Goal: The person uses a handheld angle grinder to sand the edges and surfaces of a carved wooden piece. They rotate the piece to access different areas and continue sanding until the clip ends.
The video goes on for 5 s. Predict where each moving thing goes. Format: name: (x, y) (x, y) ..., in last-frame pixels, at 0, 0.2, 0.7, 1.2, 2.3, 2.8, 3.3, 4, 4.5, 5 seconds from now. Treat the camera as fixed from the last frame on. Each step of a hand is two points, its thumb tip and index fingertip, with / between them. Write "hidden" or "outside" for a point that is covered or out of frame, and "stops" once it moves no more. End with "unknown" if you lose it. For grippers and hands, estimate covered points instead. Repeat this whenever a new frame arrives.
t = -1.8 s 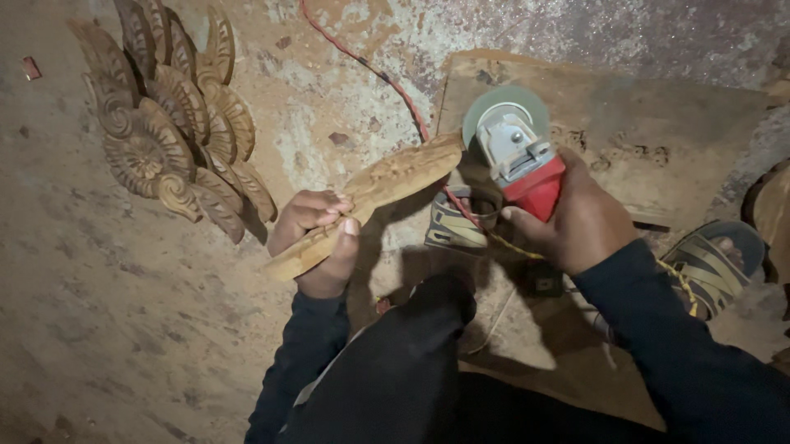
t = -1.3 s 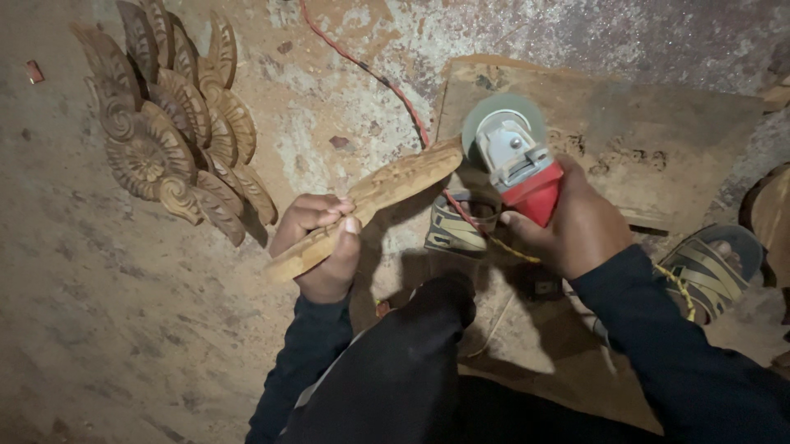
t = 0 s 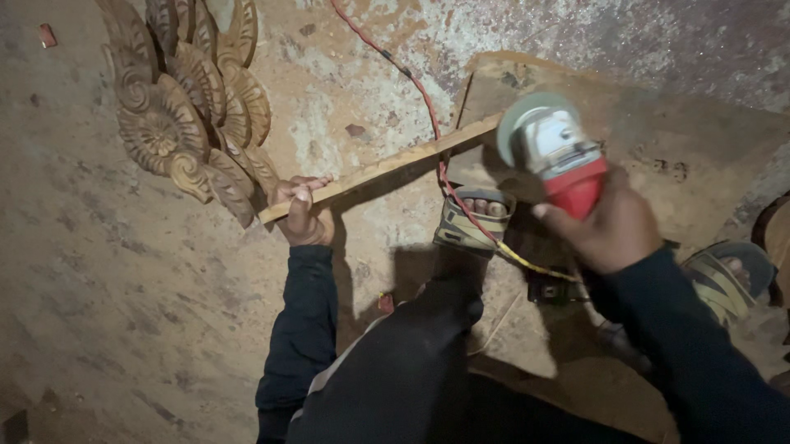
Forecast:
red angle grinder: (570, 175) (518, 191) (550, 180) (598, 164) (672, 138) (643, 147) (565, 181) (549, 188) (577, 173) (534, 189)
carved wooden piece: (385, 168) (380, 169) (381, 169) (390, 161) (419, 169) (371, 147) (363, 165) (356, 170) (353, 160) (337, 163)
left hand: (302, 192)/(300, 192) (301, 191)/(301, 191) (301, 192)/(299, 192) (296, 185)/(297, 189) (452, 147)/(426, 116) (419, 140)/(402, 122) (395, 145)/(401, 142) (392, 146)/(397, 138) (388, 149)/(390, 124) (387, 138)/(394, 132)
right hand: (543, 212)/(589, 161) (501, 230)/(545, 175) (529, 218)/(570, 171) (578, 190)/(595, 172) (641, 159)/(653, 140) (605, 183)/(640, 149) (542, 222)/(578, 163) (522, 228)/(558, 175) (555, 209)/(575, 172) (511, 231)/(562, 157)

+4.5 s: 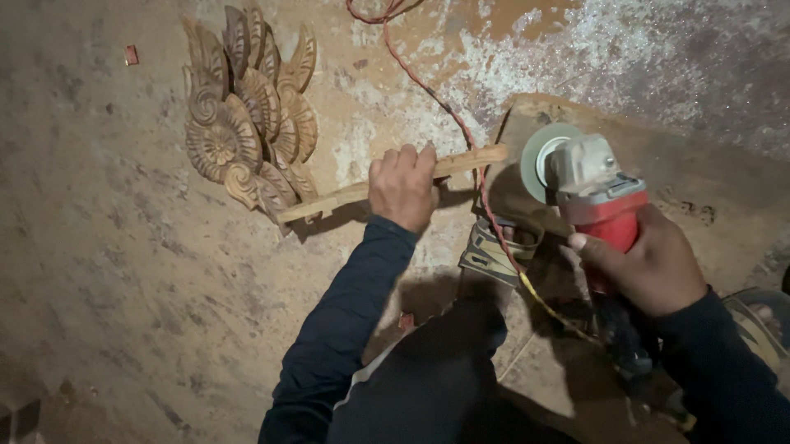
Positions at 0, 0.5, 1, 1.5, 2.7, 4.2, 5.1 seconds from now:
red angle grinder: (602, 212) (561, 223) (582, 213) (593, 208) (646, 194) (674, 181) (657, 189)
carved wooden piece: (393, 183) (378, 183) (387, 176) (397, 169) (447, 165) (447, 144) (459, 150)
left hand: (425, 176)/(431, 154) (425, 166)/(433, 161) (423, 172)/(433, 150) (420, 172)/(426, 156) (476, 167)/(472, 148) (368, 129)/(370, 121) (408, 165)/(392, 146)
right hand: (580, 243)/(600, 211) (537, 259)/(588, 196) (559, 250)/(581, 208) (571, 248)/(588, 202) (620, 224)/(636, 199) (649, 205)/(660, 181) (617, 221)/(646, 193)

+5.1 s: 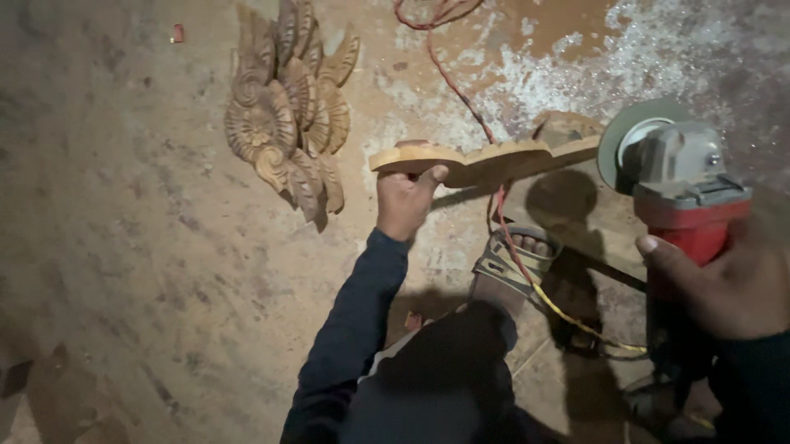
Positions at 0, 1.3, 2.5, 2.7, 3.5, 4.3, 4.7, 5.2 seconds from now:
red angle grinder: (689, 216) outside outside outside (696, 233) (630, 243) (625, 246) (637, 241)
carved wooden piece: (494, 160) (616, 150) (650, 179) (659, 180) (564, 154) (584, 166) (577, 167) (584, 163)
left hand: (442, 169)/(429, 150) (536, 237)/(532, 204) (511, 214)/(535, 194) (526, 214)/(535, 197) (513, 163)/(500, 166) (538, 205)/(522, 207) (546, 209)/(528, 211) (537, 207)/(521, 209)
right hand: (646, 244)/(677, 220) (777, 236)/outside (769, 243)/outside (769, 241)/outside (649, 262)/(710, 219) (597, 279)/(674, 220) (593, 279)/(670, 223) (605, 279)/(679, 222)

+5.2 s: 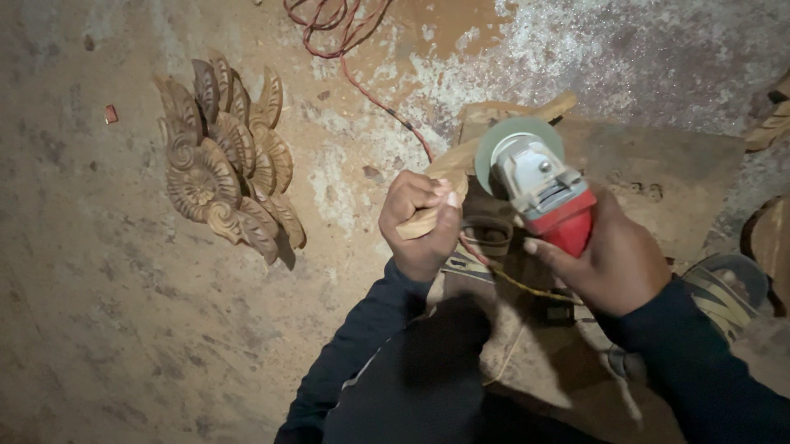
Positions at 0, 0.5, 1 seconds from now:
red angle grinder: (555, 207) (583, 198) (578, 196)
left hand: (451, 200)/(436, 205) (435, 193)/(421, 203) (429, 189)/(417, 199)
right hand: (535, 249)/(587, 180) (566, 226)/(582, 199) (550, 237)/(594, 182)

